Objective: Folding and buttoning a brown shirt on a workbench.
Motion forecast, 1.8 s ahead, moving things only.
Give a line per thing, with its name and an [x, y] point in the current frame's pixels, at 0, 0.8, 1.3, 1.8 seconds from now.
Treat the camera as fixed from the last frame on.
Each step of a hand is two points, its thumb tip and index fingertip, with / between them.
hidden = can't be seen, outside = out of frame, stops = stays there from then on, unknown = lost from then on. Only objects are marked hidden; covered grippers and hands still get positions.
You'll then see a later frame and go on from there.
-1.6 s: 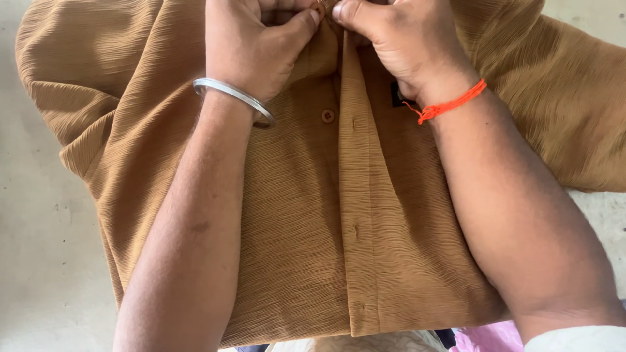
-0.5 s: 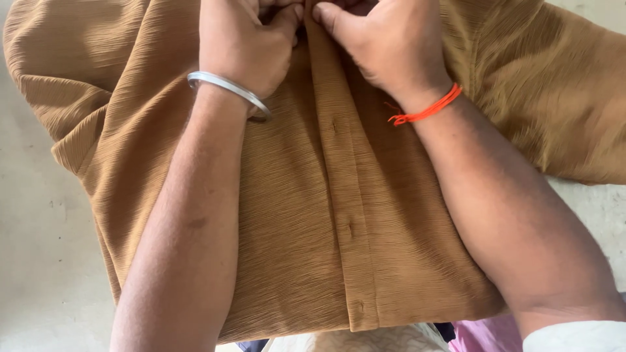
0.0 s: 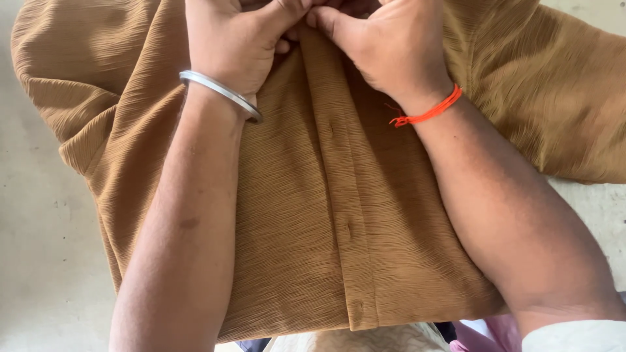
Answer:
left hand: outside outside/[290, 3] [299, 3]/[306, 13] [296, 10]/outside

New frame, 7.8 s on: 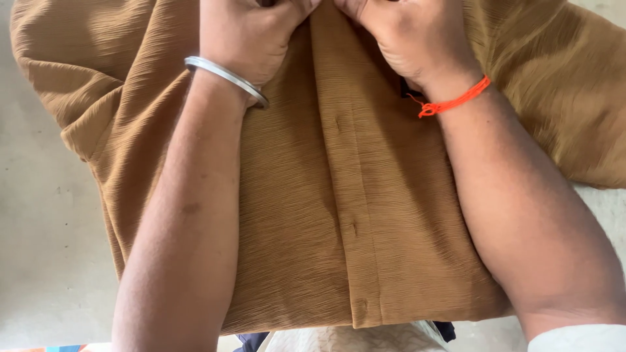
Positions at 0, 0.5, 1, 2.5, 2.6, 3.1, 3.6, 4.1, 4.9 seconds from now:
brown button-up shirt: hidden [324, 147] [331, 147] [341, 136] [341, 136] [337, 134] [339, 140] [338, 139] [333, 138]

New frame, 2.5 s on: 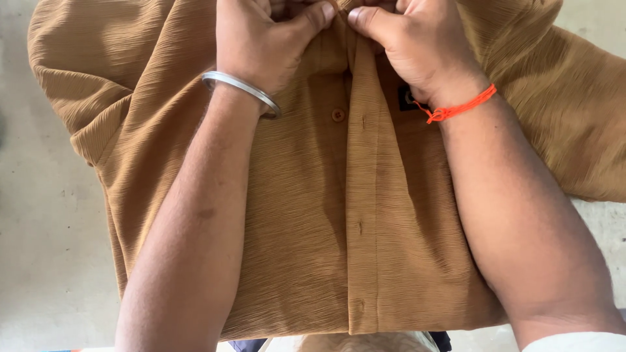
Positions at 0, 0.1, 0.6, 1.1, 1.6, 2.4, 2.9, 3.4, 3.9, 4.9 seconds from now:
left hand: [329, 3]/outside [331, 3]/[324, 0] [336, 13]/[329, 8] [329, 27]/[335, 12] [330, 27]/[332, 11] [322, 25]/[321, 17] [325, 26]/[328, 18] [326, 21]/[328, 18] [331, 28]/[324, 23] [330, 29]/[329, 20]
right hand: [354, 14]/[348, 4] [352, 14]/[348, 4] [347, 9]/[347, 5] [346, 20]/[338, 20] [344, 26]/[336, 18] [336, 35]/[330, 16] [350, 22]/[338, 10] [338, 32]/[337, 19] [336, 43]/[332, 23] [347, 35]/[341, 29]

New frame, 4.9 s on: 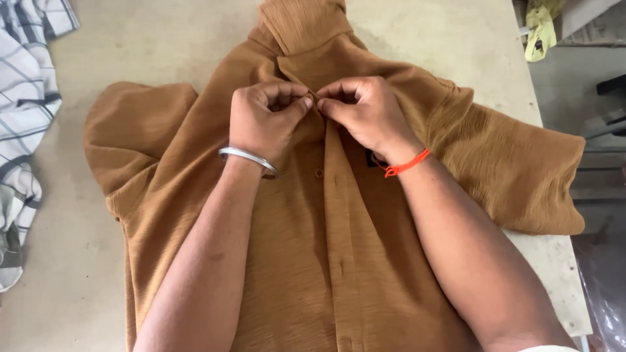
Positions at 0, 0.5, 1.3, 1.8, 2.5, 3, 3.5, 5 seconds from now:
brown button-up shirt: [325, 199] [328, 199] [328, 198] [325, 199] [322, 196] [326, 194] [325, 196] [337, 252]
left hand: [309, 100]/[307, 93] [312, 105]/[312, 95] [311, 107]/[312, 89] [308, 106]/[311, 93] [309, 113]/[317, 87] [310, 105]/[316, 86] [311, 104]/[317, 85] [323, 164]/[329, 151]
right hand: [323, 104]/[318, 99] [327, 97]/[321, 91] [331, 94]/[321, 86] [331, 101]/[316, 92] [321, 106]/[317, 99] [324, 98]/[322, 91] [324, 97]/[322, 89] [343, 198]/[346, 157]

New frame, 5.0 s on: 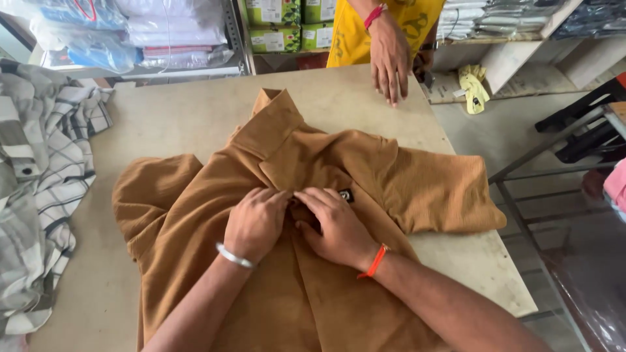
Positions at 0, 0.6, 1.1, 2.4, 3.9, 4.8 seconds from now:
brown button-up shirt: [301, 269] [304, 260] [304, 257] [301, 251] [298, 247] [297, 247]
left hand: [282, 202]/[287, 192] [288, 197]/[290, 185] [285, 197]/[289, 177] [286, 192]/[281, 188] [287, 190]/[288, 196] [289, 192]/[288, 195]
right hand: [299, 224]/[297, 193] [303, 198]/[300, 186] [303, 197]/[301, 185] [302, 187]/[302, 184] [302, 194]/[300, 194] [298, 201]/[299, 195]

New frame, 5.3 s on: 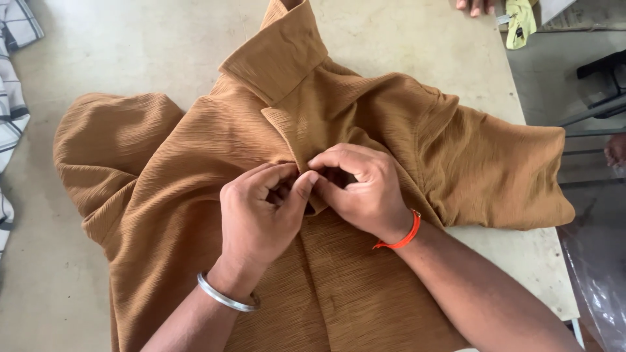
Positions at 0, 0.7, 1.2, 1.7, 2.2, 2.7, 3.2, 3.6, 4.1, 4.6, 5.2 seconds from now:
left hand: [309, 173]/[301, 169] [301, 171]/[301, 172] [298, 170]/[300, 167] [300, 169]/[303, 168] [301, 174]/[305, 173] [302, 172]/[305, 174] [301, 166]/[299, 160] [296, 166]/[295, 167] [294, 171]/[298, 173] [305, 174]/[307, 177] [302, 179]/[311, 174]
right hand: [309, 177]/[316, 166] [312, 174]/[316, 168] [309, 167]/[317, 151] [313, 169]/[307, 151] [306, 175]/[304, 156] [312, 174]/[300, 159] [306, 163]/[298, 148] [302, 169]/[298, 151] [309, 170]/[297, 156] [309, 185]/[304, 160] [316, 175]/[307, 159]

